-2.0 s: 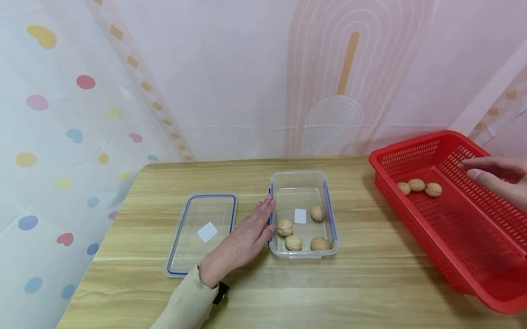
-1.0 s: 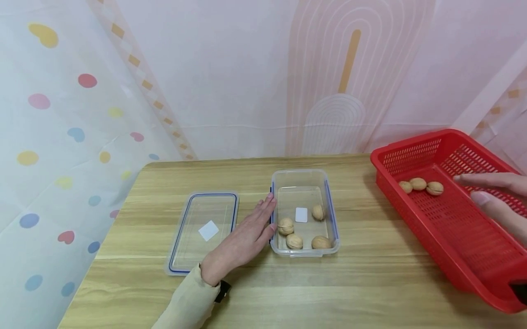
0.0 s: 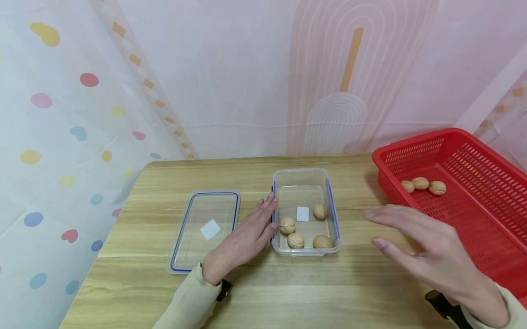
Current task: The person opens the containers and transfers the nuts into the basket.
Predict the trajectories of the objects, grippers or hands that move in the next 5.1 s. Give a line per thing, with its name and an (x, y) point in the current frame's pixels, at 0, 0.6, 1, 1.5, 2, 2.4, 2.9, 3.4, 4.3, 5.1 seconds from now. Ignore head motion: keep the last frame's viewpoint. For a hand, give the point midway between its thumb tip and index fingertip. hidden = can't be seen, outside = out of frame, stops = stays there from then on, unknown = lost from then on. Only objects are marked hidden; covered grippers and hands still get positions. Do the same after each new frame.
light brown walnut: (287, 226) (287, 226) (287, 226) (287, 226) (287, 226) (287, 226) (287, 226) (286, 224) (294, 219) (307, 215)
right hand: (359, 230) (307, 233) (289, 223) (278, 217) (272, 216) (271, 219) (270, 223) (270, 224) (277, 220) (291, 217)

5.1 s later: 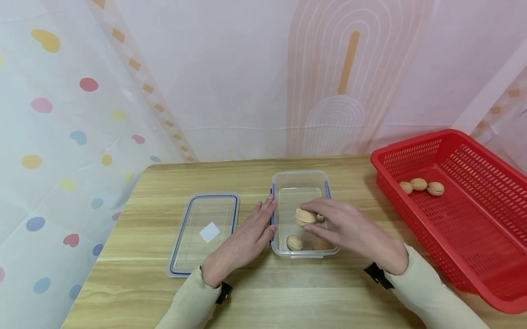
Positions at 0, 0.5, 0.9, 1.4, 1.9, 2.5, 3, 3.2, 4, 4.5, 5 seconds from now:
light brown walnut: (306, 217) (320, 215) (335, 213) (361, 216) (400, 222) (438, 206) (452, 184) (451, 181) (440, 183) (431, 186) (424, 193)
right hand: (290, 219) (305, 214) (319, 213) (345, 217) (383, 225) (420, 205) (436, 181) (436, 179) (421, 179) (412, 184) (405, 190)

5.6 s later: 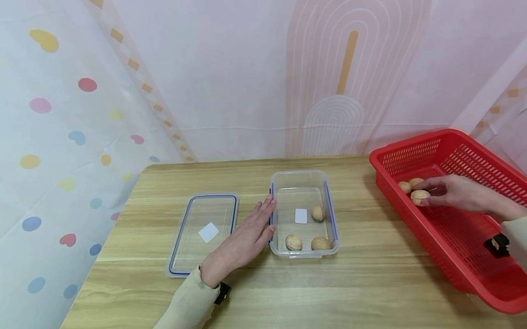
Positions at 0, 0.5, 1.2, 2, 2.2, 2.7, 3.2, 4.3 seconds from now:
right hand: (402, 195) (399, 199) (401, 199) (421, 181) (427, 176) (433, 176) (426, 192) (320, 226)

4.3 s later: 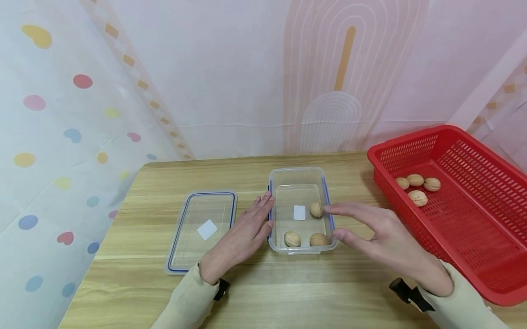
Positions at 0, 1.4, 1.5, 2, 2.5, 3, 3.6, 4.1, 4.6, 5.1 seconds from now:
light brown walnut: (292, 239) (292, 239) (292, 239) (292, 239) (292, 239) (293, 234) (300, 222) (307, 220) (321, 220) (341, 223)
right hand: (318, 222) (278, 229) (278, 231) (278, 237) (279, 240) (279, 237) (285, 224) (294, 221) (308, 222) (325, 223)

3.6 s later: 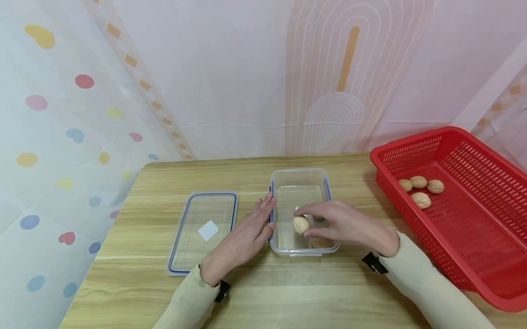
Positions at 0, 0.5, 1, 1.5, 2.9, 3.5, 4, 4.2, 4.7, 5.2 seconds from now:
light brown walnut: (301, 224) (309, 222) (324, 222) (344, 225) (443, 204) (453, 188) (452, 184) (452, 186) (448, 187) (444, 193)
right hand: (287, 225) (296, 222) (309, 224) (327, 225) (422, 208) (437, 189) (432, 184) (432, 185) (432, 187) (429, 190)

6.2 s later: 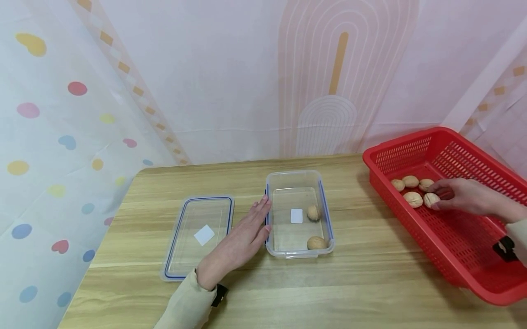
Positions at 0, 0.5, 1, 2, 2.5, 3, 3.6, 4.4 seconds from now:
right hand: (416, 199) (413, 199) (423, 191) (421, 184) (393, 207) (345, 222) (307, 216) (295, 211)

